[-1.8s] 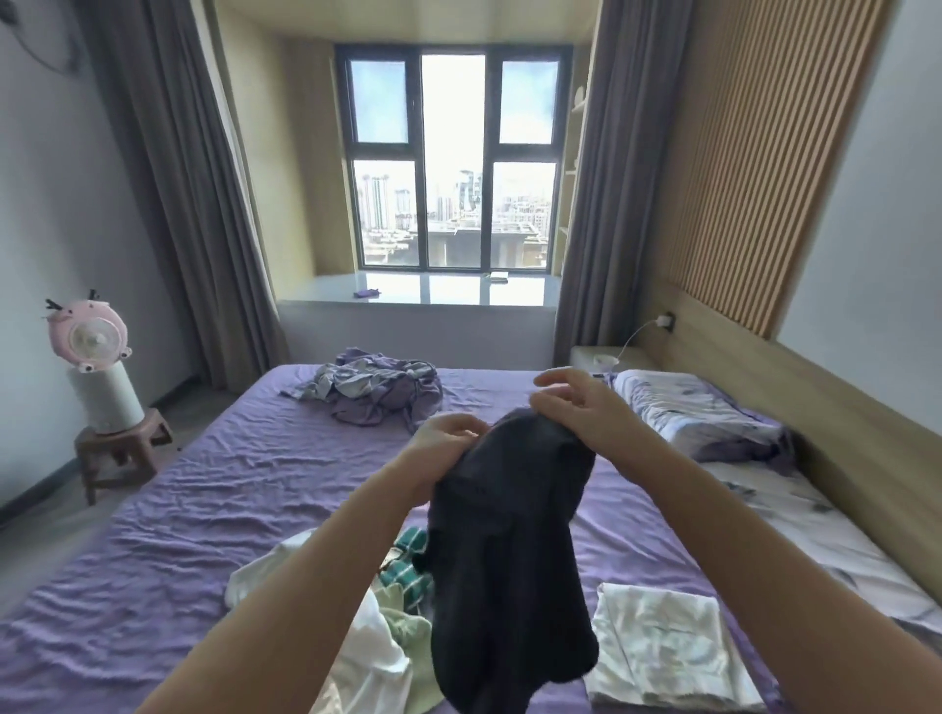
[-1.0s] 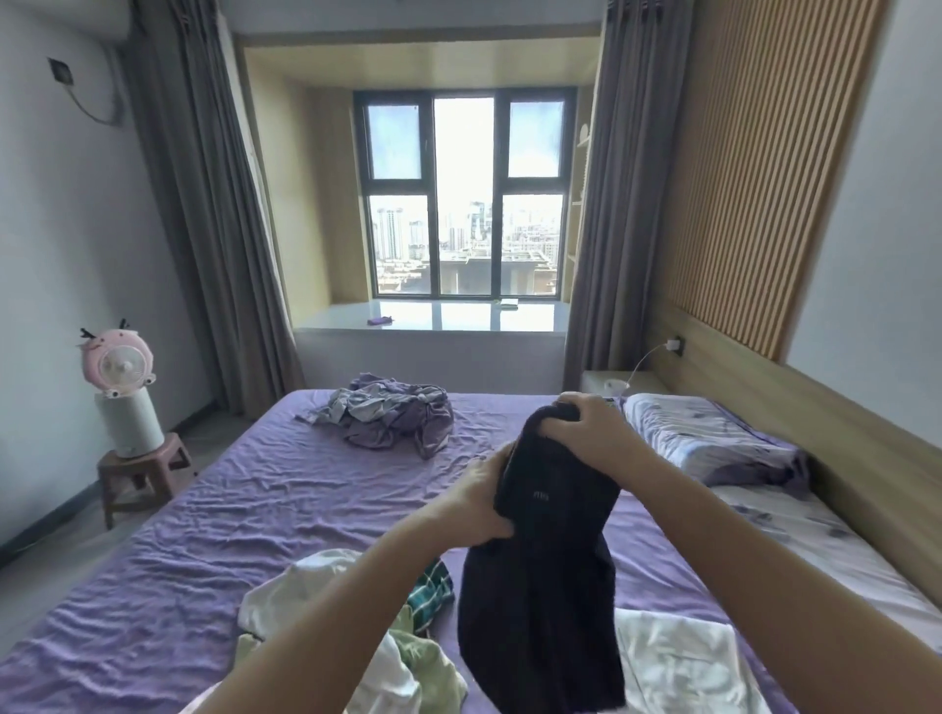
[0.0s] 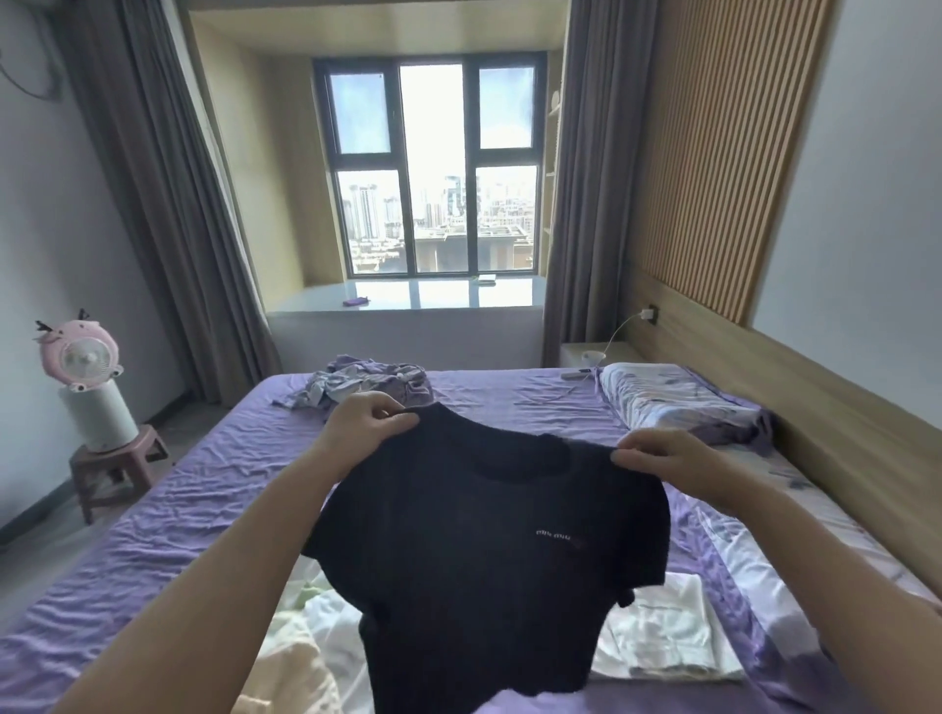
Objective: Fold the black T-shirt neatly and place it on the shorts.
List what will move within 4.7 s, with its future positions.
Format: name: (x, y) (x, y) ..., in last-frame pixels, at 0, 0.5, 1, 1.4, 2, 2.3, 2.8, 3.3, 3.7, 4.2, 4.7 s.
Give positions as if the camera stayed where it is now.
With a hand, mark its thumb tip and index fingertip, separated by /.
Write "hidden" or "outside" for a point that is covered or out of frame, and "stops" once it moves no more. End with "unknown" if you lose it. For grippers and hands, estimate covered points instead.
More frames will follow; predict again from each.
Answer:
black T-shirt: (486, 559) (411, 554) (468, 564) (534, 596) (580, 691) (522, 672) outside outside outside (470, 712) (470, 712)
pale yellow shorts: (287, 670) (287, 670) (287, 670) (287, 670) (287, 670) (287, 670) (287, 670) (287, 670) (287, 670) (316, 602) (269, 636)
pile of white, green and striped clothes: (331, 626) (331, 626) (331, 626) (331, 626) (331, 626) (331, 626) (331, 626) (331, 626) (331, 626) (357, 564) (335, 576)
left hand: (418, 418)/(410, 424) (441, 434)/(438, 437) (464, 385)/(464, 385) (434, 430)/(439, 432) (428, 577)/(431, 584) (421, 556)/(410, 561) (429, 624)/(427, 632) (430, 656)/(436, 642) (431, 666)/(420, 649) (402, 647)/(404, 640) (376, 669)/(382, 623)
right hand: (612, 461)/(617, 469) (534, 557)/(528, 515) (522, 548)/(513, 483) (617, 523)/(635, 526) (668, 615)/(691, 612) (591, 560)/(612, 567) (555, 644)/(554, 641) (540, 689)/(528, 656) outside/(518, 699) (441, 699)/(450, 669) (380, 623)/(383, 591)

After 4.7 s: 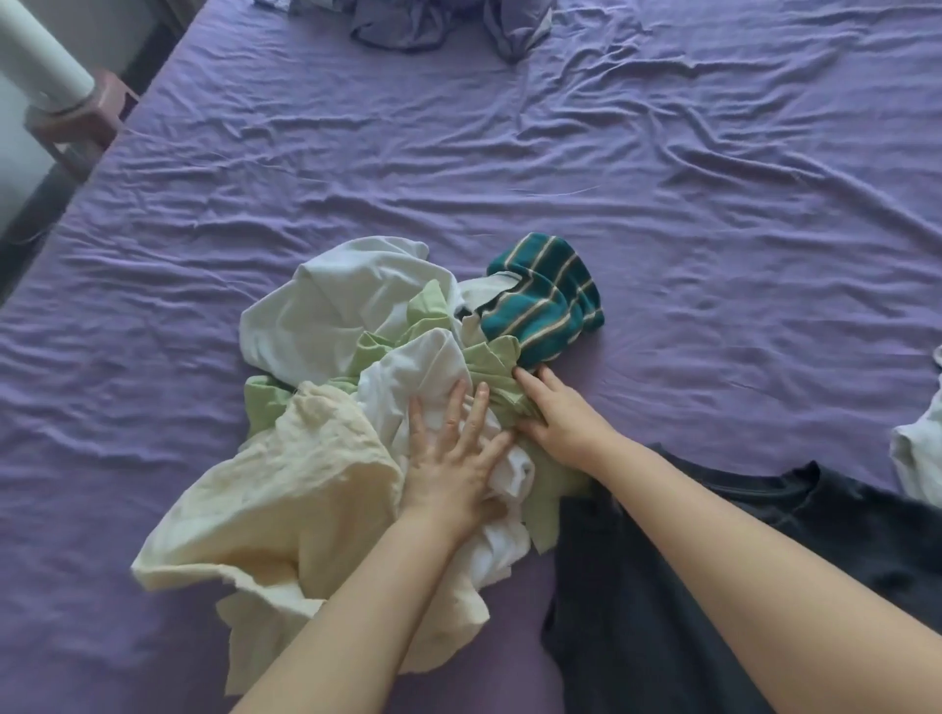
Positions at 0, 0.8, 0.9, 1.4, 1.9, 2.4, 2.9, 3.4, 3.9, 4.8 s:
black T-shirt: (692, 618) (692, 618) (692, 618) (738, 645) (715, 644) (713, 660) (740, 664) (739, 701) (739, 701) outside
pale yellow shorts: (287, 523) (216, 531) (258, 533) stops
pile of white, green and striped clothes: (427, 368) (344, 386) (343, 386) (360, 397) stops
left hand: (515, 493)/(517, 419) (378, 445)/(392, 400) (407, 457)/(411, 417) (618, 517)/(558, 459) (523, 508)/(505, 467) (708, 636)/(682, 545) (749, 657)/(726, 564) outside/(618, 650) (586, 681)/(544, 583) outside
right hand: (512, 417)/(511, 361) (452, 423)/(418, 372) (498, 433)/(475, 381) (684, 513)/(673, 450) (632, 541)/(610, 472) (932, 598)/(873, 502) outside outside/(744, 702) outside/(688, 624) outside

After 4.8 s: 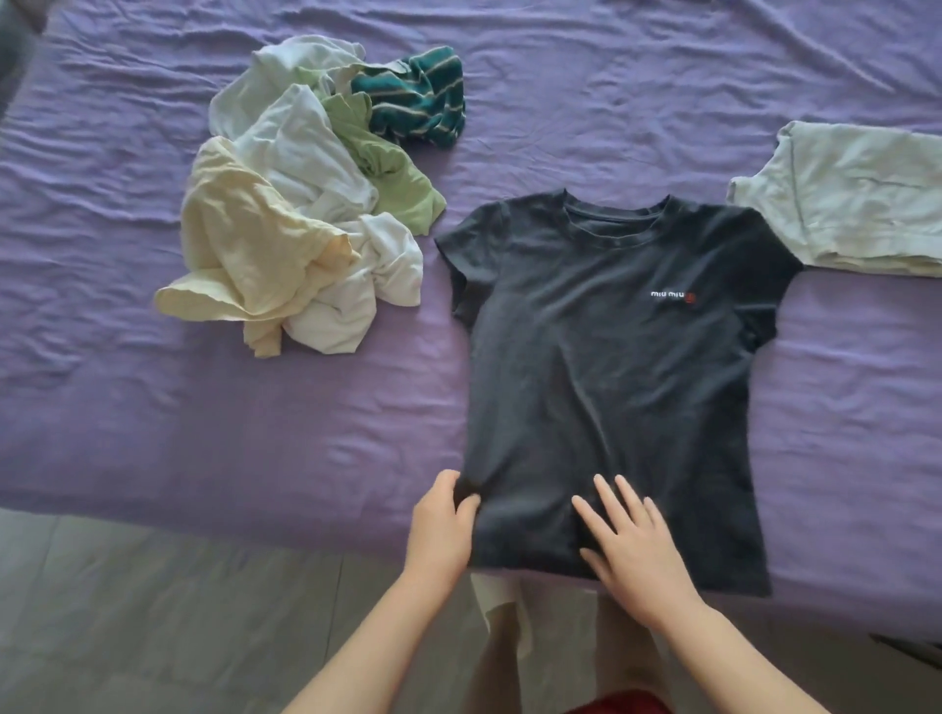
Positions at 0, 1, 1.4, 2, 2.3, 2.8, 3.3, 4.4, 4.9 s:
black T-shirt: (611, 386) (594, 386) (594, 386) (594, 386) (595, 376) (612, 352) (602, 358) (603, 346) (603, 375)
left hand: (473, 491)/(466, 491) (610, 496)/(633, 449) (705, 477)/(734, 432) (730, 468)/(746, 420) (728, 353)/(724, 309) (789, 221)/(748, 236) (700, 236)/(708, 195) (479, 231)/(468, 227) (534, 271)/(532, 235)
right hand: (583, 554)/(584, 511) (718, 513)/(740, 468) (738, 539)/(744, 500) (762, 468)/(763, 438) (767, 310)/(786, 305) (751, 299)/(765, 292) (700, 353)/(704, 318) (492, 339)/(498, 298) (560, 333)/(570, 290)

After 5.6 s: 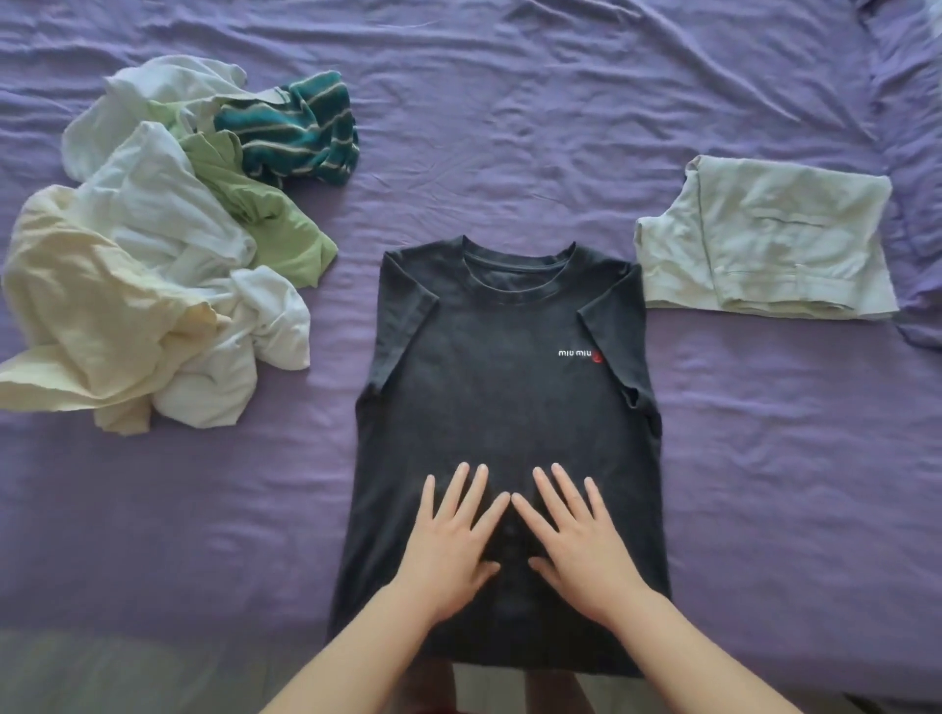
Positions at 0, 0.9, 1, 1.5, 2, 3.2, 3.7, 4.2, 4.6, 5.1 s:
black T-shirt: (508, 442) (510, 458) (511, 462) (512, 424) (514, 362) (512, 344) (512, 344) (515, 348) (472, 324) (446, 342)
left hand: (496, 558)/(504, 486) (438, 683)/(451, 654) (446, 674)/(452, 661) (438, 444)/(444, 438) (383, 288)/(415, 283) (511, 342)/(493, 301) (571, 418)/(551, 370) (609, 414)/(616, 383) (499, 292)/(492, 332) (422, 371)/(429, 313)
right hand: (535, 573)/(520, 498) (547, 676)/(544, 658) (544, 662)/(541, 652) (560, 465)/(574, 461) (620, 285)/(618, 278) (561, 336)/(575, 304) (637, 430)/(636, 390) (634, 399)/(651, 374) (464, 378)/(460, 322) (450, 299)/(417, 300)

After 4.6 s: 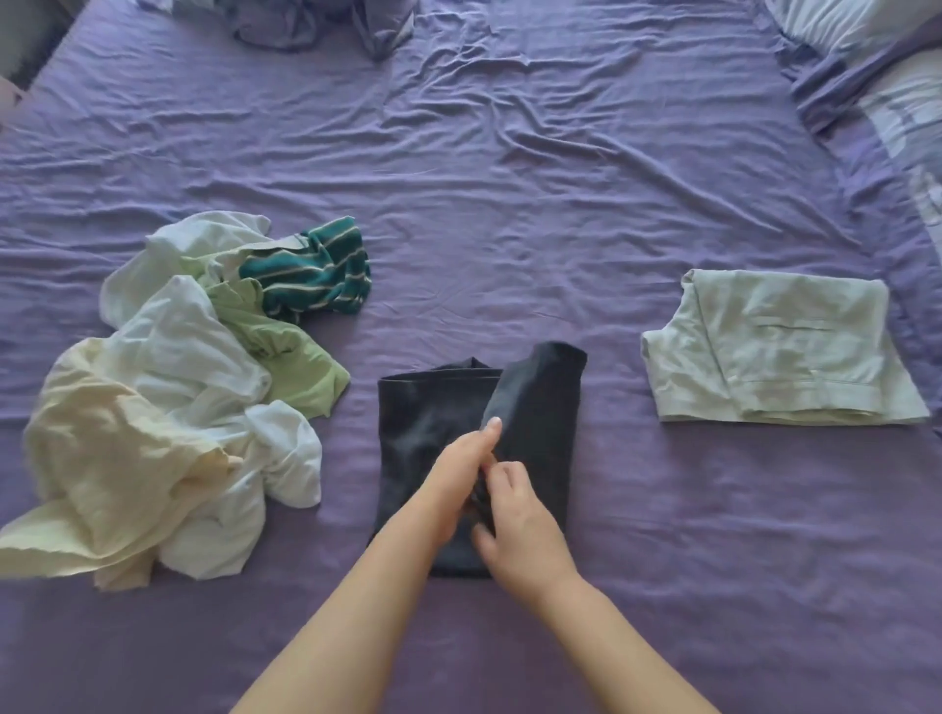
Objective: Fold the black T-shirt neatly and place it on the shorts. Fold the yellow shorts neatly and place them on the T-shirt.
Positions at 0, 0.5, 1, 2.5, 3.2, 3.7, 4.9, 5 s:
black T-shirt: (483, 456) (466, 473) (448, 478) (775, 353) (755, 351) (755, 327) stops
pale yellow shorts: (115, 464) (115, 464) (115, 464) (115, 464) (115, 464) (115, 464) (176, 450) (172, 450)
left hand: (508, 423)/(504, 464) (433, 503)/(439, 440) (386, 507)/(368, 460) (761, 276)/(761, 269) (759, 378)/(753, 330) (662, 400)/(644, 368) (11, 560)/outside outside
right hand: (478, 517)/(470, 455) (459, 425)/(426, 425) (416, 389)/(390, 352) (873, 320)/(863, 306) (786, 381)/(794, 335) (725, 447)/(737, 412) (166, 449)/(161, 427) (158, 442)/(158, 442)

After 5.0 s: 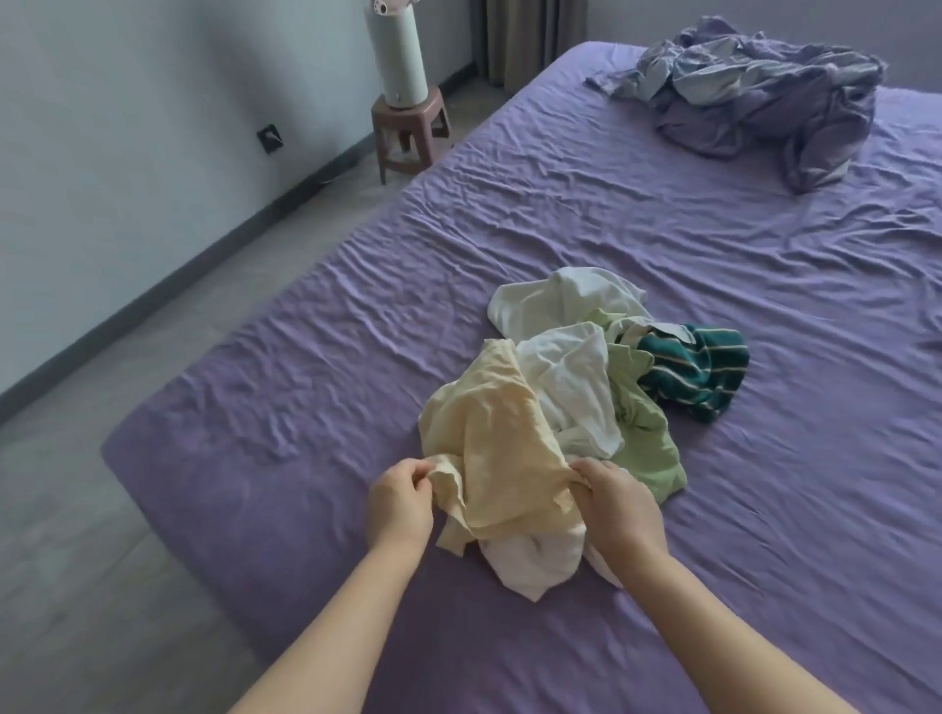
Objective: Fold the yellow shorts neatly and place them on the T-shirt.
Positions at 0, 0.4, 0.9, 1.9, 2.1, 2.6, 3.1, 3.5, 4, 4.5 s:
pale yellow shorts: (493, 446) (607, 468) outside outside outside outside outside outside outside outside
left hand: (422, 473)/(429, 461) (607, 296)/(604, 300) unknown
right hand: (577, 473)/(567, 469) (804, 403)/(791, 414) unknown

